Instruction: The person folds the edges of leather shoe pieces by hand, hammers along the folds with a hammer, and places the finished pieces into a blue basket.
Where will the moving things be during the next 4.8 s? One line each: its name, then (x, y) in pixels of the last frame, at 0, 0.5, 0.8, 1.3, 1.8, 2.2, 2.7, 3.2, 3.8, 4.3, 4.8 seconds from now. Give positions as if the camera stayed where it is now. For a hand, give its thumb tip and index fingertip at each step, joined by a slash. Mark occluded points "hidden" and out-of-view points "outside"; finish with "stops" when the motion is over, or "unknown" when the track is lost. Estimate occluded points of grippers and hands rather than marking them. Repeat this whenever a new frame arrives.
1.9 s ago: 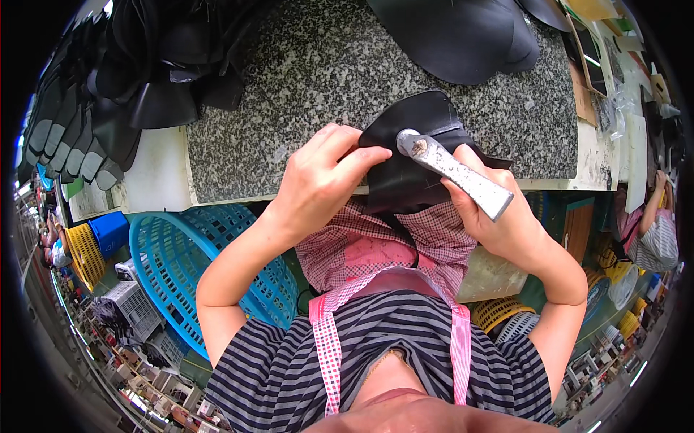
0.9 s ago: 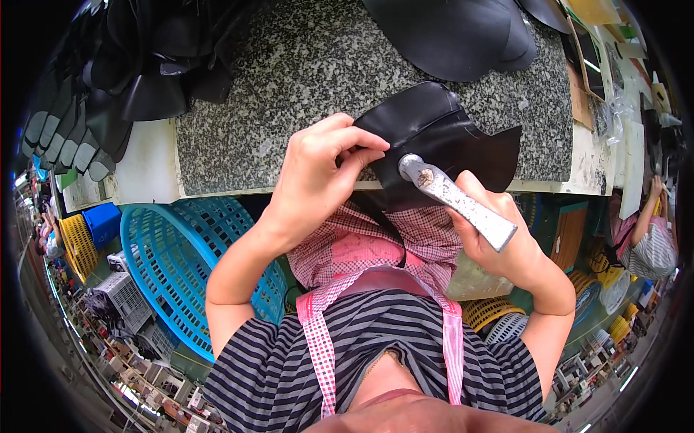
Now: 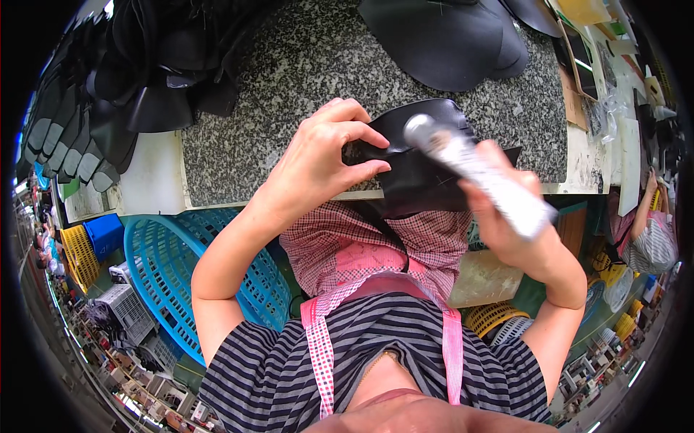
metal hammer with wooden handle: (475, 170) (475, 164) (478, 166) (473, 173) (453, 169) (417, 184) (441, 175) (510, 160) (476, 129) (394, 132) (428, 138)
black leather shoe upper: (419, 165) (418, 163) (417, 163) (416, 165) (412, 166) (424, 149) (430, 148) (435, 161) (382, 170) (318, 209) (177, 290)
left hand: (380, 166)/(381, 140) (380, 168)/(383, 136) (379, 169)/(382, 134) (380, 172)/(384, 130) (375, 171)/(390, 127) (375, 167)/(394, 127) (381, 175)/(394, 125) (423, 162)/(413, 92) (361, 111)/(384, 133) (263, 199)/(295, 182) (173, 320)/(169, 315)
right hand: (468, 186)/(466, 165) (459, 195)/(458, 156) (460, 183)/(458, 171) (457, 199)/(457, 167) (448, 200)/(452, 167) (430, 203)/(431, 170) (449, 194)/(444, 178) (469, 170)/(483, 159) (435, 148)/(442, 159) (359, 166)/(371, 168) (402, 162)/(401, 157)

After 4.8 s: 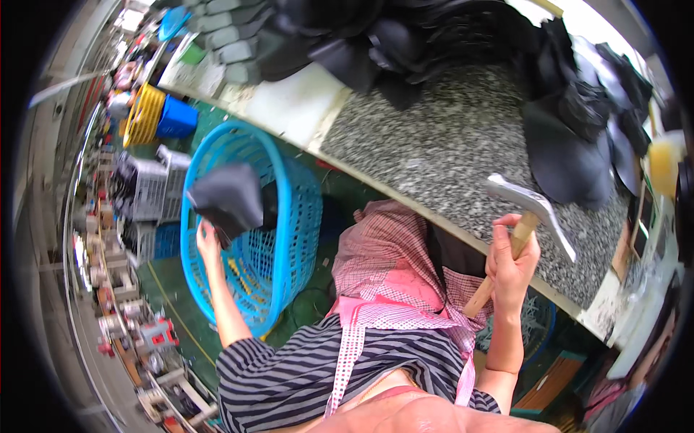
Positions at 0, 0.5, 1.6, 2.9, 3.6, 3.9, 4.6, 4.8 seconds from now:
metal hammer with wooden handle: (525, 222) (570, 248) (620, 195) (523, 277) (529, 258) (565, 247) (514, 253) (526, 240)
black leather shoe upper: (564, 157) (564, 157) (526, 217) (470, 227) stops
left hand: (206, 217)/(204, 211) (531, 137)/(553, 128) (512, 189)/(515, 180) (495, 218)/(502, 203) (488, 215)/(501, 197) (477, 214)/(492, 195) (477, 214)/(489, 198) (464, 212)/(475, 197)
right hand: (501, 226)/(500, 224) (557, 247)/(546, 243) (615, 204)/(613, 200) (513, 290)/(519, 269) (520, 276)/(526, 249) (548, 257)/(550, 236) (508, 263)/(511, 250) (519, 252)/(520, 241)

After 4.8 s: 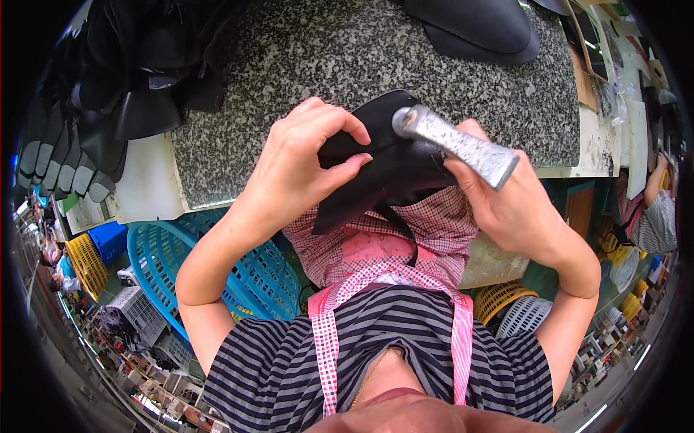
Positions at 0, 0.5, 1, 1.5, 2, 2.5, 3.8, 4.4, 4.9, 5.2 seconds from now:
metal hammer with wooden handle: (455, 143) (455, 167) (497, 106) (467, 104) (454, 122) (457, 129) (467, 118) (449, 138) (447, 134) (448, 131)
black leather shoe upper: (382, 165) (376, 169) (376, 144) (420, 140) (419, 142) (412, 141) (411, 138) (403, 142) stops
left hand: (357, 160)/(356, 137) (362, 160)/(357, 143) (333, 133)/(330, 126) (375, 139)/(377, 125) (379, 131)/(371, 113) (358, 141)/(368, 128) (371, 137)/(363, 112) (353, 119)/(356, 108) (352, 123)/(357, 108) (356, 125)/(354, 109)
right hand: (455, 165)/(449, 148) (455, 189)/(437, 152) (488, 130)/(476, 106) (453, 128)/(451, 111) (465, 143)/(463, 126) (448, 154)/(436, 123) (458, 139)/(446, 124) (441, 148)/(442, 140) (439, 149)/(440, 138) (440, 148)/(433, 131)

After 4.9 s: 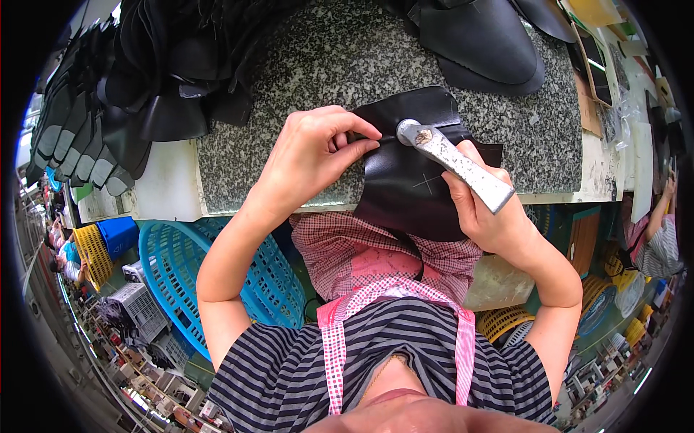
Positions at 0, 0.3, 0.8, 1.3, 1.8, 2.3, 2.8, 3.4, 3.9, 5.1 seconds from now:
metal hammer with wooden handle: (453, 161) (455, 159) (435, 145) (497, 160) (471, 172) (467, 169) (480, 153) (488, 184) (452, 184) (543, 143)
black leather shoe upper: (412, 168) (416, 169) (412, 167) (440, 165) (440, 167) (442, 165) (443, 168) (448, 165) (456, 161) (457, 168)
left hand: (368, 147)/(373, 133) (371, 149)/(370, 134) (374, 149)/(371, 133) (401, 171)/(394, 162) (391, 163)/(392, 142) (392, 169)/(391, 135) (396, 172)/(398, 132) (404, 178)/(402, 131) (393, 171)/(406, 128) (451, 133)/(428, 96)
right hand: (446, 175)/(448, 165) (446, 174)/(441, 158) (449, 172)/(456, 159) (482, 183)/(475, 167) (462, 189)/(457, 172) (464, 184)/(461, 172) (473, 174)/(462, 141) (477, 198)/(480, 189) (460, 210)/(456, 177) (501, 154)/(512, 149)

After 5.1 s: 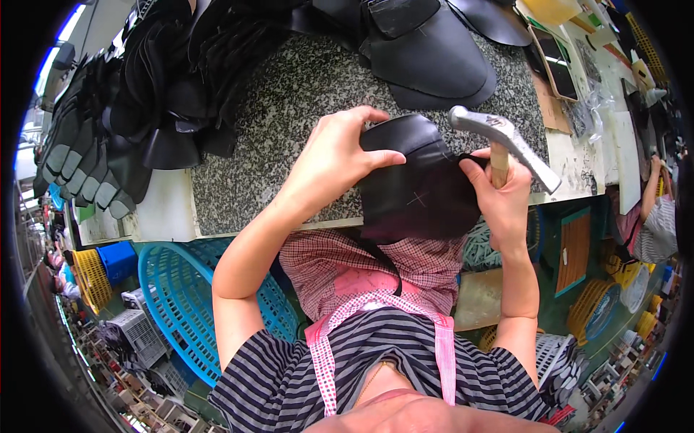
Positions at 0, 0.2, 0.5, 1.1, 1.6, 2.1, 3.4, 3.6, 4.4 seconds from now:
metal hammer with wooden handle: (502, 147) (496, 128) (454, 114) (414, 141) (468, 149) (499, 102) outside (488, 22) (436, 198)
black leather shoe upper: (418, 182) (412, 184) (380, 189) (317, 206) (222, 308) hidden hidden hidden hidden
black leather shoe upper: (432, 56) (432, 56) (432, 56) (432, 56) (432, 56) (432, 56) (415, 219) (369, 222) (368, 196)
left hand: (405, 150)/(385, 120) (379, 146)/(363, 159) (332, 171)/(357, 172) (273, 196)/(283, 183) (211, 335)/(214, 336) (368, 88)/(391, 52) (347, 182)/(355, 155) (331, 181)/(341, 142) (363, 167)/(357, 151)
right hand: (461, 164)/(472, 158) (456, 149)/(464, 149) (422, 141)/(433, 137) (392, 170)/(392, 158) (442, 166)/(447, 167) (493, 117)/(485, 106) outside (477, 32)/(477, 60) (434, 211)/(442, 208)

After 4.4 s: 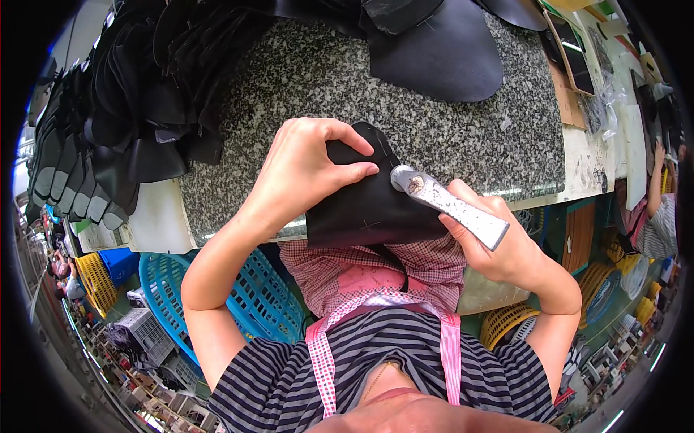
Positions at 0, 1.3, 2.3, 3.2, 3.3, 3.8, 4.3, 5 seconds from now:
metal hammer with wooden handle: (447, 204) (432, 167) (414, 173) (440, 194) (392, 206) (447, 183) (429, 156) (442, 147)
black leather shoe upper: (371, 197) (372, 196) (367, 197) (368, 197) (357, 195) (369, 196) (407, 171) (399, 173)
left hand: (366, 169)/(358, 150) (346, 185)/(340, 154) (344, 192)/(339, 168) (331, 199)/(327, 184) (329, 197)/(325, 181) (334, 196)/(330, 182) (363, 189)/(362, 178) (353, 184)/(341, 172)
right hand: (444, 218)/(453, 214) (435, 188)/(445, 173) (416, 193)/(428, 182) (421, 217)/(420, 197) (405, 221)/(410, 203) (434, 203)/(435, 201) (424, 184)/(419, 170) (431, 170)/(419, 148)

